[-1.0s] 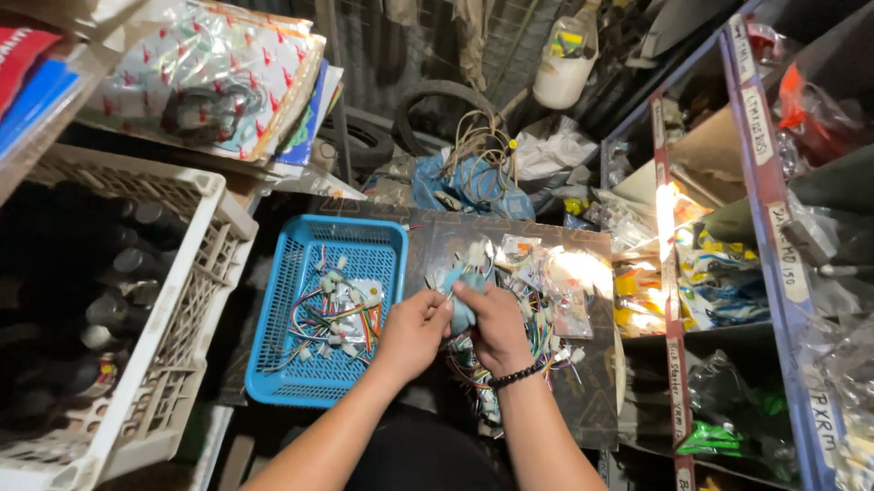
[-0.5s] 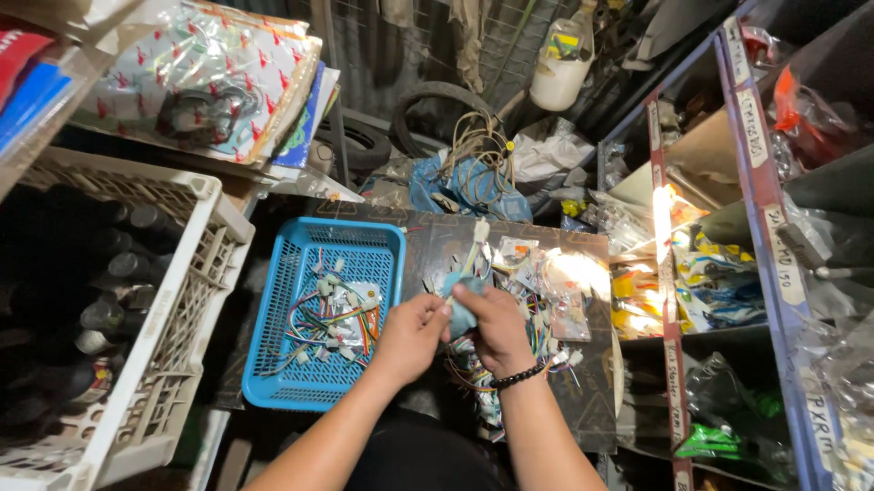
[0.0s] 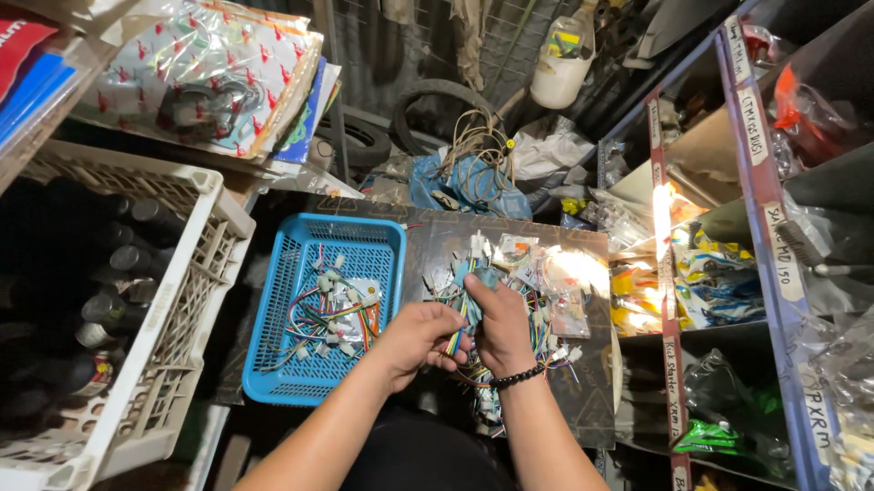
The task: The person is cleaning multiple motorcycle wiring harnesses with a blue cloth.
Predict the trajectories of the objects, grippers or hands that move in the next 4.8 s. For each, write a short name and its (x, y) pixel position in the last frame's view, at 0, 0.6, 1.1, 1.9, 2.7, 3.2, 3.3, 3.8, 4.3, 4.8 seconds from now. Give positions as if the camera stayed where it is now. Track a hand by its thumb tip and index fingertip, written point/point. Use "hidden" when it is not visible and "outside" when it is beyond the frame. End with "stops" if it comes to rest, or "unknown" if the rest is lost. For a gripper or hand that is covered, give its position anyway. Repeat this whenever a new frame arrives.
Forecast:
multicolored wiring harness with white connector: (462, 314) (460, 304) (454, 298) (454, 300) (452, 300) (451, 291) (449, 290) (447, 291) (449, 276) (454, 280)
left hand: (458, 319)/(462, 325) (459, 312)/(458, 319) (449, 311)/(453, 317) (453, 318)/(460, 320) (444, 318)/(452, 323) (441, 310)/(447, 315) stops
right hand: (470, 276)/(471, 284) (460, 283)/(463, 293) (445, 290)/(447, 297) (473, 280)/(471, 286) (475, 275)/(474, 282) (484, 277)/(473, 288) (499, 278)/(473, 286) (455, 302)/(456, 302) (491, 288)/(497, 304) (481, 297)/(484, 306)

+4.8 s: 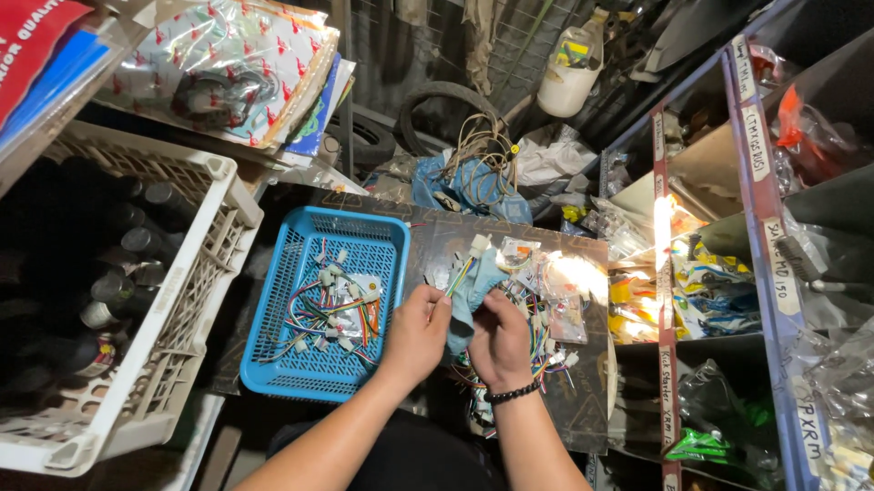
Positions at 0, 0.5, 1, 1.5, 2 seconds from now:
multicolored wiring harness with white connector: (459, 277) (451, 314) (445, 306) stops
left hand: (447, 304)/(449, 306) (458, 318)/(458, 320) (467, 311)/(456, 305) (431, 314)/(434, 288) (457, 303)/(446, 307)
right hand: (486, 295)/(488, 304) (467, 295)/(465, 288) (470, 302)/(470, 293) (471, 295)/(469, 300) (480, 294)/(488, 279)

